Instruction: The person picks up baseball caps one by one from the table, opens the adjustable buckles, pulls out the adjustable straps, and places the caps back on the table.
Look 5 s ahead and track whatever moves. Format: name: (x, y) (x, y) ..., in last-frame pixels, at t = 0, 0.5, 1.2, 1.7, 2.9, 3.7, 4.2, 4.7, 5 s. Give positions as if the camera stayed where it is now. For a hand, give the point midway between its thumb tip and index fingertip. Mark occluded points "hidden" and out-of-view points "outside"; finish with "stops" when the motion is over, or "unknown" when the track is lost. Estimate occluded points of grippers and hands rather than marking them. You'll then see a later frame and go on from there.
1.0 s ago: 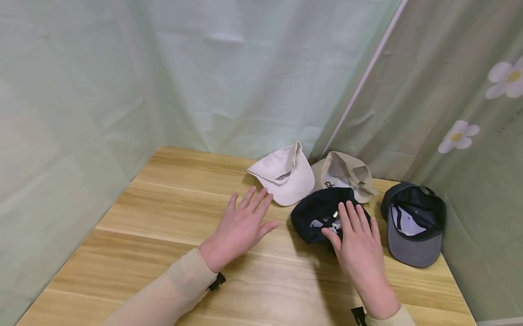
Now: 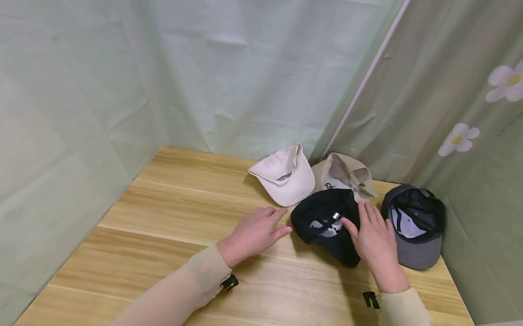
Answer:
black baseball cap: (329, 221) (329, 221) (326, 225) (321, 231) (289, 239) (278, 241) stops
left hand: (280, 220) (286, 227) (286, 229) (285, 226) (255, 214) (247, 218) stops
right hand: (343, 211) (346, 210) (346, 217) (344, 226) (311, 248) (302, 253) (307, 239) (301, 233) (297, 234)

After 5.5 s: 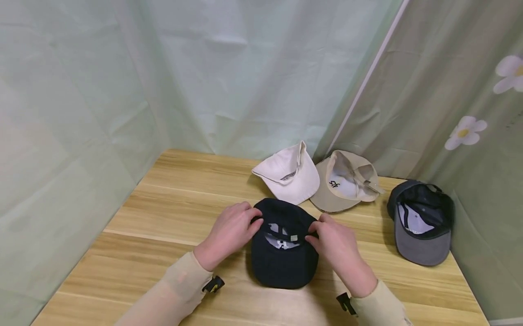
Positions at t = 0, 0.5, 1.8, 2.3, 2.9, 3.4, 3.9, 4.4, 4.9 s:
left hand: (252, 219) (252, 219) (251, 217) (267, 222) (281, 225) (285, 221) (280, 217) stops
right hand: (301, 239) (299, 240) (300, 223) (299, 221) (299, 217) (302, 213) (304, 208) (300, 216) (300, 217)

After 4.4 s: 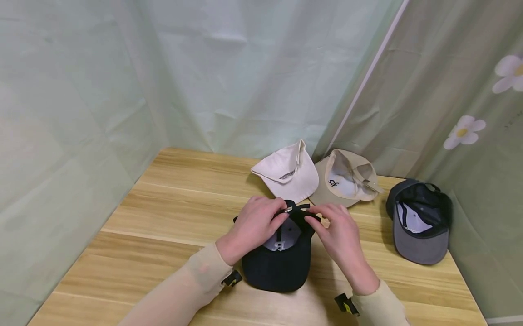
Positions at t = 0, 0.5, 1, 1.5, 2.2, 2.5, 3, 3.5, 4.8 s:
left hand: (278, 215) (279, 217) (289, 216) (291, 217) (279, 211) (277, 210) (274, 210) (267, 204) (273, 207)

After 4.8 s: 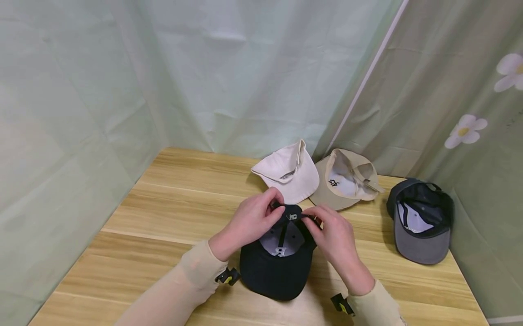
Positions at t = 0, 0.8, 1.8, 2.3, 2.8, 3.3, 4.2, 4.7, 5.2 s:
left hand: (274, 207) (270, 224) (268, 219) (269, 221) (271, 223) (269, 224) (255, 210) (250, 209) (254, 226)
right hand: (295, 217) (297, 215) (298, 220) (296, 217) (297, 218) (302, 217) (311, 215) (304, 222) (299, 240)

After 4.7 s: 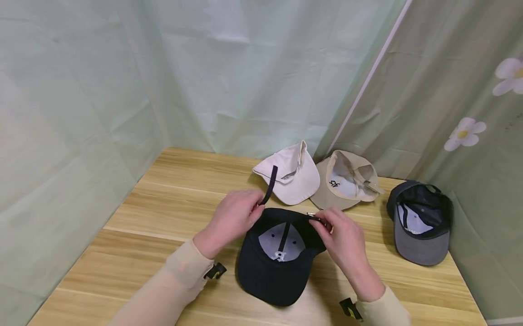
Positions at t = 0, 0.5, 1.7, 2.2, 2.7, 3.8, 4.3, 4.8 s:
black baseball cap: (278, 255) (277, 255) (280, 255) (281, 255) (276, 249) (233, 213) (218, 199) (207, 188)
left hand: (252, 208) (255, 225) (239, 237) (240, 247) (235, 239) (197, 207) (181, 193) (170, 182)
right hand: (305, 222) (299, 239) (311, 252) (310, 252) (309, 247) (307, 227) (305, 219) (303, 215)

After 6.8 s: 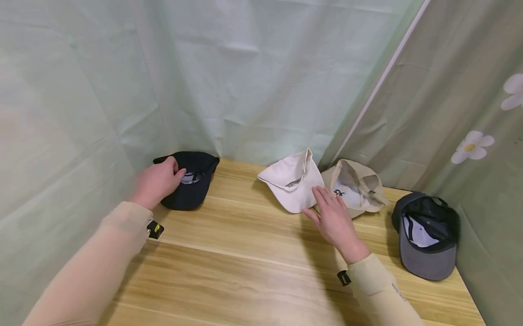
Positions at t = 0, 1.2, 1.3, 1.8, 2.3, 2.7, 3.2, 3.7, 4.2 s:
white baseball cap: (294, 181) (294, 181) (294, 181) (294, 181) (294, 181) (293, 182) (290, 184) (288, 189) (288, 197)
left hand: (169, 173) (235, 191) (240, 192) (252, 198) (256, 199) (260, 197) (259, 198) (254, 198) (251, 202)
right hand: (300, 200) (309, 191) (310, 190) (311, 186) (312, 182) (311, 186) (308, 186) (305, 197) (304, 210)

